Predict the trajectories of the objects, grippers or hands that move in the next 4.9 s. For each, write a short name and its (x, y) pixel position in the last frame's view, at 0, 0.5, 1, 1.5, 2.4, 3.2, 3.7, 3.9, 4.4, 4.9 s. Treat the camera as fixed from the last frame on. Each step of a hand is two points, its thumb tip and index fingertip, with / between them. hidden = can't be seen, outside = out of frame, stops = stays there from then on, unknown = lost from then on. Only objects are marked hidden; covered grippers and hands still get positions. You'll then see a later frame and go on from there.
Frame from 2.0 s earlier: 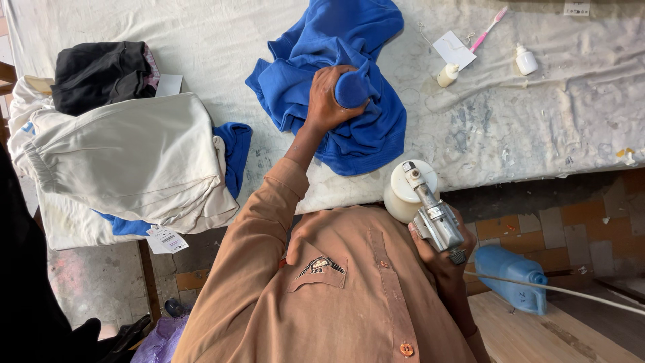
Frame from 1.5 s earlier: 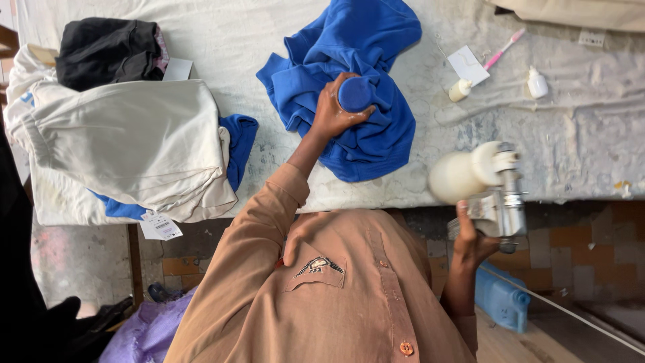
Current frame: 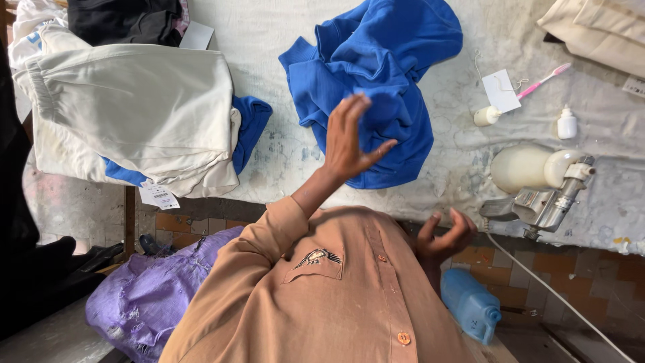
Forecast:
blue hoodie: (370, 91) (366, 86) (371, 86) (373, 78) (378, 72) (372, 86) (374, 80) (366, 78) (306, 138) (310, 140)
left hand: (393, 144)/(369, 103) (381, 141)/(364, 85) (383, 117)/(377, 82) (363, 71)/(363, 69) (362, 68)/(357, 60) (361, 141)/(360, 109) (353, 150)/(361, 91) (309, 168)/(362, 118) (400, 148)/(408, 126) (395, 155)/(407, 135)
right hand: (439, 212)/(455, 211) (400, 129)/(409, 118) (405, 138)/(411, 139) (399, 152)/(422, 130) (384, 122)/(405, 105) (465, 190)/(507, 185) (350, 127)/(359, 116) (304, 132)/(308, 120) (436, 136)/(418, 126) (440, 137)/(424, 137)

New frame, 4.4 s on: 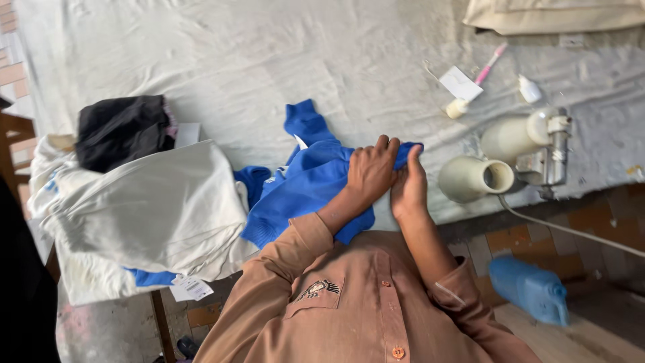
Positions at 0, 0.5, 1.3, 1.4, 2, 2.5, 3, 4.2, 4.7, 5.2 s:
blue hoodie: (307, 187) (311, 188) (312, 191) (311, 195) (313, 189) (332, 189) (332, 140) (307, 103) outside outside
left hand: (393, 165)/(392, 144) (391, 172)/(394, 152) (391, 195)/(400, 169) (387, 210)/(395, 179) (386, 207)/(398, 181) (308, 212)/(294, 175) (243, 126)/(216, 109) (280, 54)/(271, 35) unknown
right hand: (420, 143)/(400, 141) (423, 143)/(410, 148) (418, 154)/(415, 163) (413, 156)/(413, 168) (417, 158)/(406, 174) (360, 225)/(363, 199) (409, 120)/(405, 112) (291, 149)/(317, 93) outside outside

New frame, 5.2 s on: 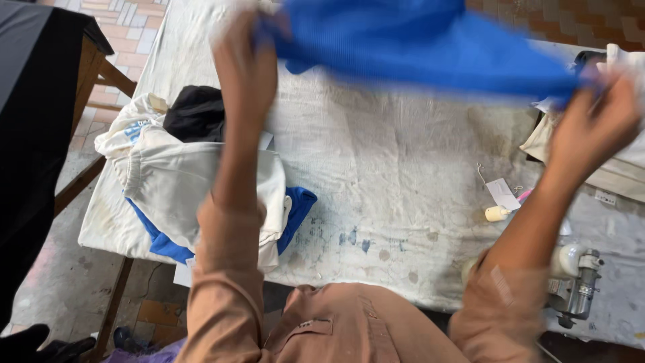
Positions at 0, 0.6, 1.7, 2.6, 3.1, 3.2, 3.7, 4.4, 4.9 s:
blue hoodie: (413, 45) (367, 166) (372, 152) (375, 160) (370, 159) (371, 160) (371, 158) (371, 163) (366, 178)
left hand: (268, 87)/(284, 75) (290, 223)/(305, 210) (263, 91)/(265, 90) (313, 144)/(310, 126) (297, 152)/(291, 134) (288, 147)/(280, 132) (335, 230)/(329, 213) (328, 212)/(322, 199) (293, 248)/(292, 235)
right hand: (564, 126)/(560, 123) (450, 231)/(454, 228) (553, 128)/(533, 113) (433, 169)/(441, 148) (431, 173)/(451, 168) (438, 172)/(456, 166) (404, 246)/(419, 220) (416, 226)/(420, 223) (444, 258)/(453, 252)

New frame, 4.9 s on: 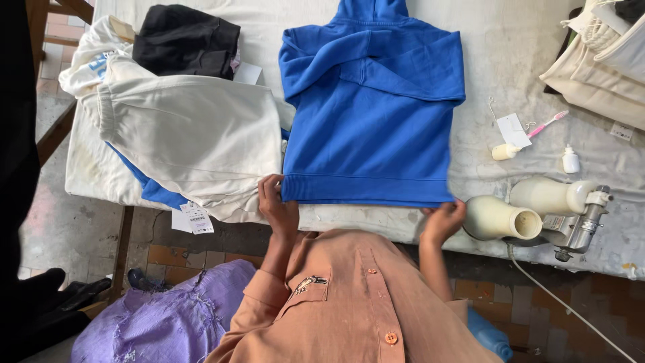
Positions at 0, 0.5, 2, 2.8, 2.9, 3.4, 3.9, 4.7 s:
blue hoodie: (370, 109) (367, 113) (392, 51) (392, 51) (392, 51) (378, 120) (379, 91) (399, 67)
left hand: (291, 189)/(289, 175) (292, 226)/(300, 211) (343, 35)/(334, 26) (314, 136)/(317, 121) (307, 145)/(303, 133) (303, 200)/(288, 196) (283, 111)/(290, 104) (330, 53)/(327, 51)
right hand: (447, 196)/(456, 190) (433, 227)/(439, 208) (410, 63)/(416, 56) (421, 153)/(431, 142) (420, 165)/(444, 153) (430, 213)/(445, 201) (494, 132)/(500, 132) (329, 101)/(350, 63)

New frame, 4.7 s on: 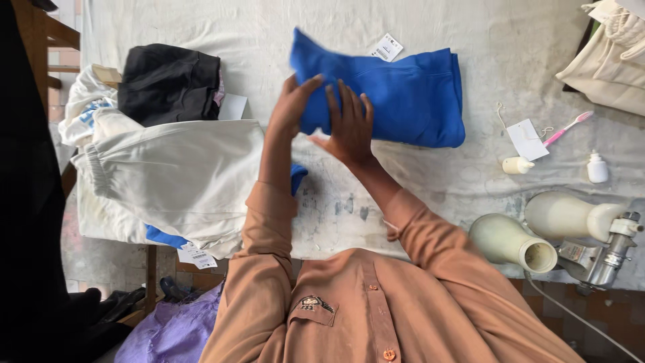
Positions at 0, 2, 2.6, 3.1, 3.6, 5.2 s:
blue hoodie: (383, 98) hidden outside hidden hidden hidden
cream sweatpants: (176, 179) (176, 179) (176, 179) (176, 179) (209, 169) (397, 86)

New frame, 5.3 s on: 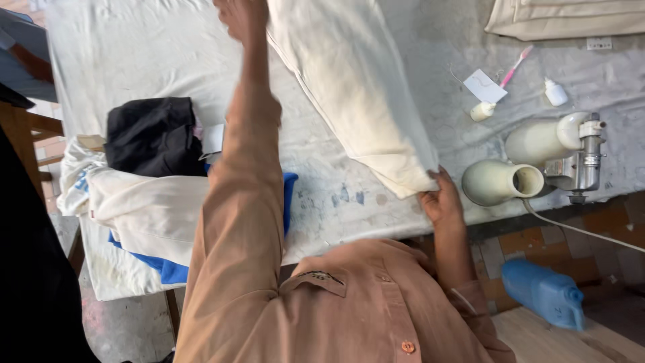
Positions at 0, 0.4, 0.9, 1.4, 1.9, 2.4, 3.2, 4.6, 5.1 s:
cream sweatpants: (353, 91) (359, 106) (367, 130) (373, 122) (365, 117) (366, 115) (364, 111) (369, 110) (374, 156)
right hand: (432, 173)/(435, 161) (415, 185)/(415, 180) (430, 225)/(424, 215) (448, 255)/(460, 247) (424, 214)/(434, 213) (419, 205)/(439, 207) (386, 230)/(404, 212) (440, 213)/(445, 209) (423, 237)/(430, 247)

